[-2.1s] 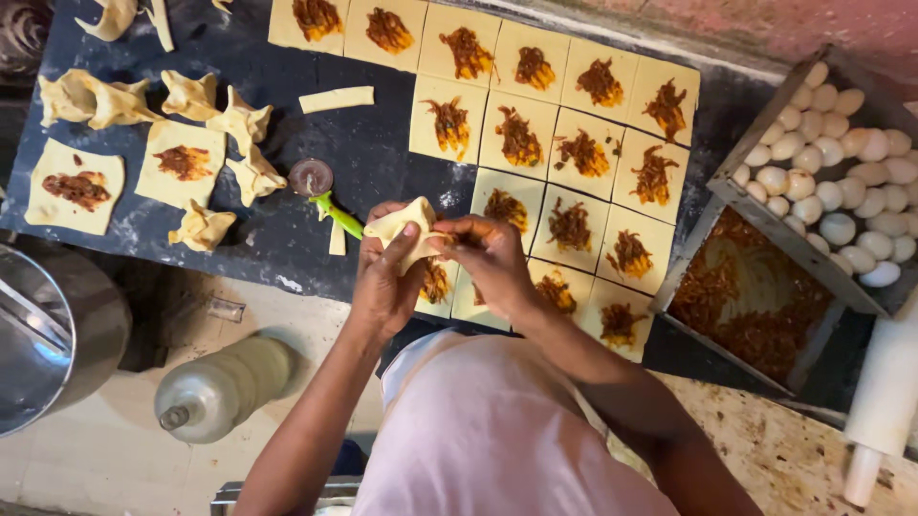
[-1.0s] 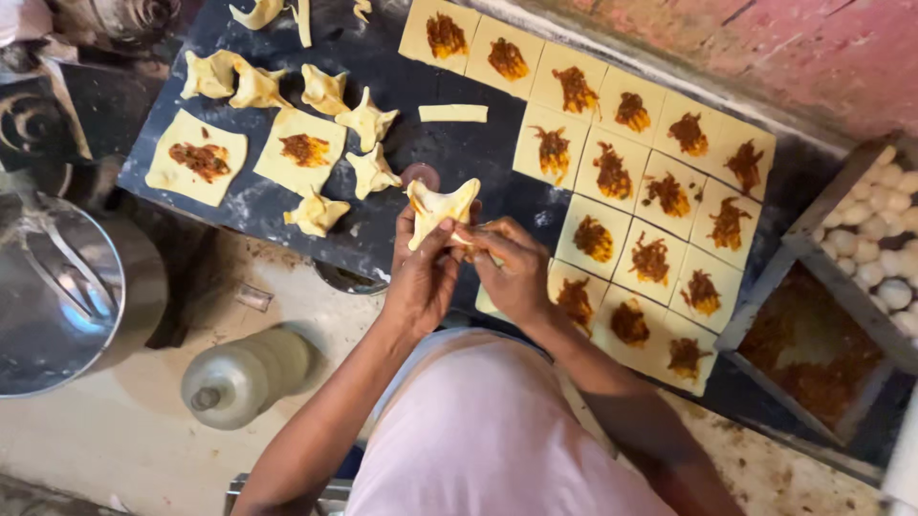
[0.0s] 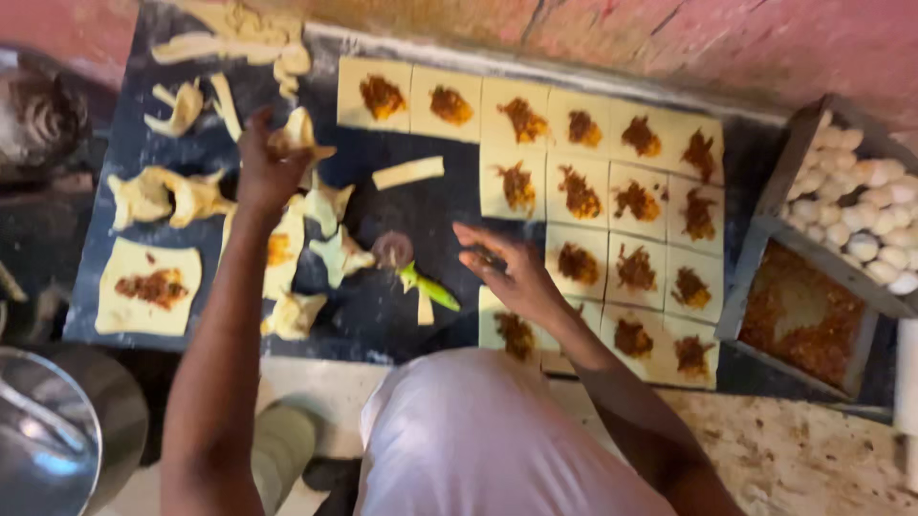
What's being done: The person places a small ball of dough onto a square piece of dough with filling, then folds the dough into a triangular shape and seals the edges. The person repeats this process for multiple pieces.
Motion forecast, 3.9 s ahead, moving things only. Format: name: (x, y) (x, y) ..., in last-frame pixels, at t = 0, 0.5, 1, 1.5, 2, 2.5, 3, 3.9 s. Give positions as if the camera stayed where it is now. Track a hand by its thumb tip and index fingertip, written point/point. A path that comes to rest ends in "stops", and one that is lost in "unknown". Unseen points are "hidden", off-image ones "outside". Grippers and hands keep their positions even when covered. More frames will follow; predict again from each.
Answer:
star-shaped folded pastry: (294, 139) (264, 104) stops
pastry dough with onion filling: (514, 333) (514, 333) (524, 295) (553, 298) (551, 287) (559, 275) (622, 273) (579, 285)
peeled boiled egg: hidden hidden hidden hidden hidden (829, 180) (621, 266) (576, 260)
left hand: (305, 155)/(270, 115) (457, 260)/(467, 246) (493, 295)/(491, 277) (505, 267)/(513, 253) (521, 242)/(534, 230) (539, 240)/(546, 236) (582, 235)/(618, 238) (571, 278)/(560, 243)
right hand: (463, 260)/(459, 221) (553, 273)/(551, 253) (547, 293)/(547, 274) (565, 275)/(561, 246) (700, 228)/(696, 204) (858, 186)/(861, 159) (643, 280)/(624, 279) (591, 334)/(590, 283)

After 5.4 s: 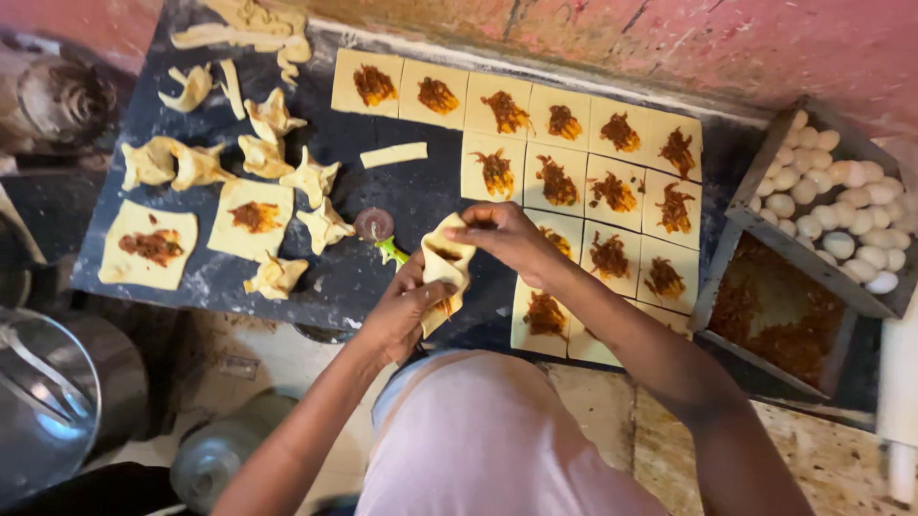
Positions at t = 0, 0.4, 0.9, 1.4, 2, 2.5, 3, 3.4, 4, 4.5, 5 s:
pastry dough with onion filling: (446, 268) (423, 270) (436, 254) (436, 237) (457, 233) (487, 238) (551, 232) (458, 237) (177, 138) stops
pastry dough with onion filling: (493, 171) (493, 171) (493, 171) (493, 171) (493, 171) (493, 171) (493, 171) (493, 171) (493, 171) (493, 171) (484, 194)
left hand: (451, 287)/(457, 250) (421, 257)/(439, 237) (425, 267)/(435, 228) (424, 234)/(419, 203) (429, 233)/(424, 216) (447, 243)/(443, 227) (477, 249)/(441, 211) (443, 246)/(432, 222) (208, 146)/(197, 140) (314, 182)/(303, 152) (471, 207)/(464, 207)
right hand: (448, 237)/(453, 236) (473, 285)/(435, 253) (439, 268)/(455, 227) (436, 269)/(451, 230) (479, 261)/(475, 216) (494, 273)/(495, 229) (525, 248)/(515, 221) (472, 261)/(457, 249) (438, 275)/(439, 239) (467, 275)/(479, 251) (510, 302)/(519, 279)

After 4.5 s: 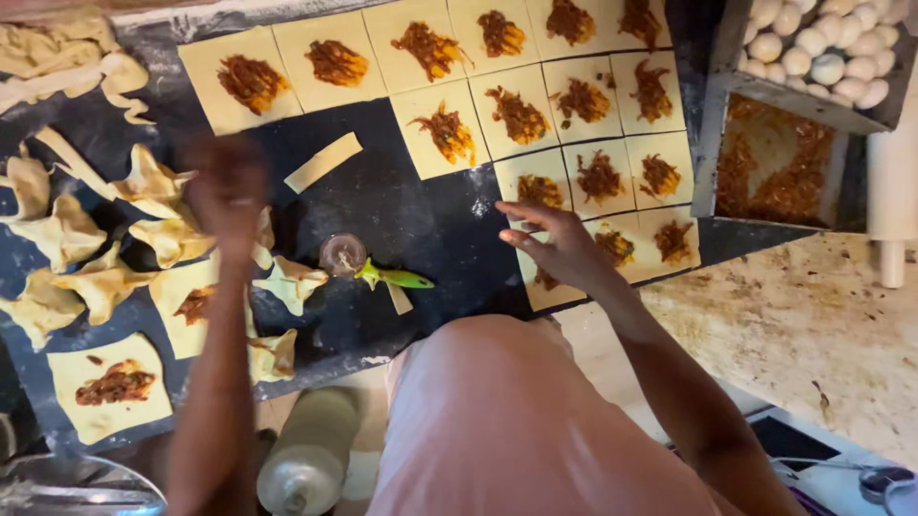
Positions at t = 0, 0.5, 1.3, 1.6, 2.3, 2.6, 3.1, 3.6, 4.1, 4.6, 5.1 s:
pastry dough with onion filling: (443, 132) (457, 121) (434, 213) (428, 222) (429, 209) (424, 228) (429, 233) (419, 239) (485, 245) (612, 233) (653, 212)
green-handled wheel cutter: (370, 269) (370, 269) (370, 269) (370, 269) (303, 225) (386, 162) (421, 181) (430, 152) (396, 115) stops
left hand: (249, 183)/(217, 151) (438, 138)/(430, 141) (406, 224)/(393, 220) (408, 230)/(395, 225) (424, 235)/(404, 226) (400, 234)/(384, 231) (399, 239)/(389, 241) (379, 236)/(375, 228) (427, 218)/(423, 218) (424, 233)/(486, 184) (475, 193)/(544, 171)
right hand: (501, 239)/(498, 203) (547, 244)/(543, 213) (447, 196)/(415, 177) (435, 197)/(408, 186) (322, 228)/(310, 197) (412, 168)/(390, 138) (448, 195)/(431, 164) (470, 181)/(462, 139) (468, 196)/(461, 191) (551, 177)/(541, 168) (587, 237)/(575, 205)

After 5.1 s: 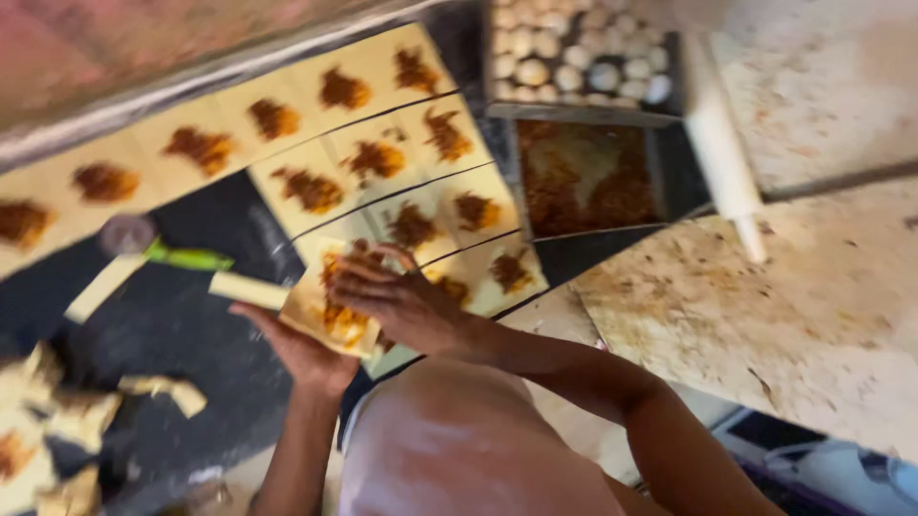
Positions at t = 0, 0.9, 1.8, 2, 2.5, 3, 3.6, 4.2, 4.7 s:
pastry dough with onion filling: (337, 298) (343, 237) (349, 252) (357, 255) (308, 345) (210, 422) (201, 442) (197, 423) (207, 438)
peeled boiled egg: hidden hidden (645, 15) (457, 152) (313, 334) hidden hidden hidden hidden
left hand: (233, 304)/(323, 255) (289, 216)/(314, 202) (315, 255)/(333, 233) (314, 258)/(342, 235) (321, 344)/(301, 314) (211, 408)/(200, 378) (216, 440)/(203, 399) (207, 431)/(201, 403) (210, 430)/(212, 396)
right hand: (368, 311)/(331, 289) (679, 69)/(677, 61) (637, 16)/outside (468, 174)/(449, 145) (313, 311)/(277, 287) (233, 421)/(197, 402) (212, 443)/(181, 400) (217, 420)/(224, 403) (211, 444)/(181, 435)

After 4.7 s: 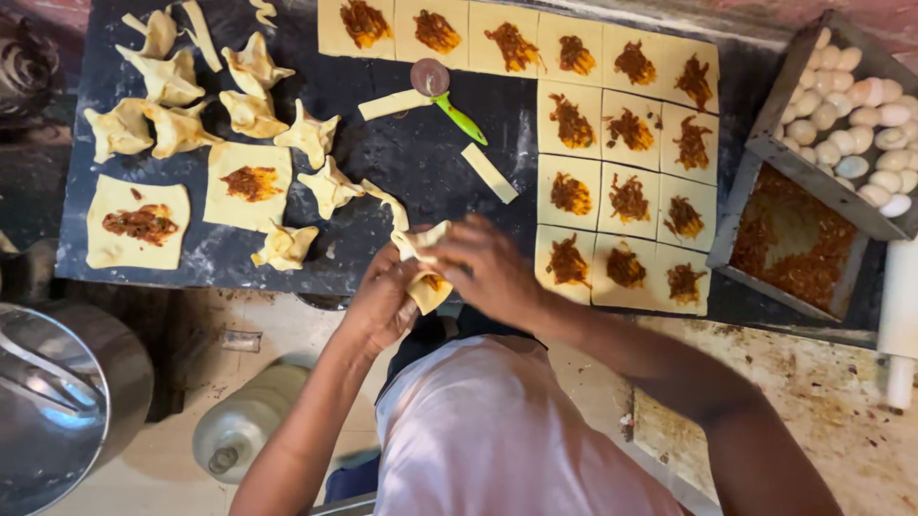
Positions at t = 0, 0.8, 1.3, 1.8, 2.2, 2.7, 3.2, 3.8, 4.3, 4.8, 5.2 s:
pastry dough with onion filling: (426, 262) (439, 253) (444, 225) (501, 215) (510, 226) (516, 215) (475, 220) (405, 218) (353, 137) (373, 155) (373, 155)
pastry dough with onion filling: (248, 185) (248, 185) (248, 185) (248, 185) (248, 185) (248, 185) (248, 185) (248, 185) (238, 186) (238, 209) (232, 203)
left hand: (427, 259)/(438, 236) (443, 274)/(448, 224) (454, 218)/(449, 198) (490, 223)/(476, 201) (513, 238)/(495, 221) (535, 226)/(498, 209) (489, 225)/(469, 208) (379, 220)/(363, 206) (198, 192)/(187, 186) (217, 212)/(220, 201) (183, 211)/(191, 186)
right hand: (435, 268)/(422, 246) (451, 262)/(465, 223) (463, 253)/(476, 221) (556, 206)/(538, 187) (553, 248)/(545, 232) (554, 255)/(558, 225) (536, 257)/(535, 212) (418, 212)/(403, 195) (353, 137)/(369, 88) (475, 206)/(478, 187) (466, 201)/(464, 186)

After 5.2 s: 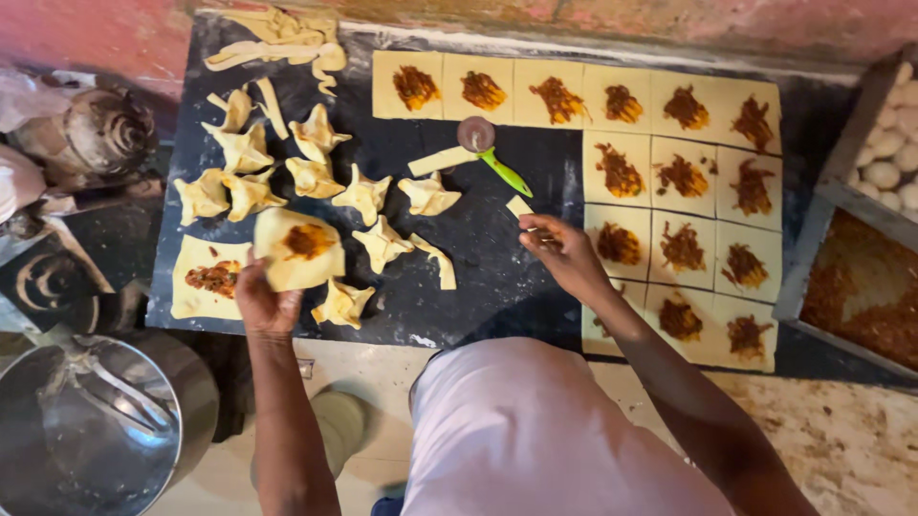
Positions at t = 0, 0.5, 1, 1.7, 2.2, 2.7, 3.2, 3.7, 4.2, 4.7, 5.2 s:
pastry dough with onion filling: (301, 247) (445, 229) (593, 290) (641, 273) (639, 262) (629, 296) (631, 289) (623, 284) (637, 275) (640, 284) (621, 281)
peeled boiled egg: hidden hidden hidden outside (686, 276) (640, 293) hidden hidden hidden hidden hidden
left hand: (260, 258)/(266, 233) (357, 231)/(425, 200) (515, 262)/(563, 238) (616, 252)/(627, 241) (628, 244)/(652, 242) (646, 309)/(630, 274) (638, 281)/(635, 254) (633, 290)/(631, 259) (670, 278)/(653, 247) (671, 297)/(665, 261) (631, 274)/(631, 244)
right hand: (524, 241)/(521, 224) (524, 254)/(515, 229) (635, 281)/(634, 253) (911, 251)/outside (692, 300)/(690, 264) (674, 281)/(676, 223) (676, 326)/(667, 300) (673, 288)/(674, 267) (679, 278)/(650, 252) (654, 237)/(638, 237) (643, 346)/(648, 279)

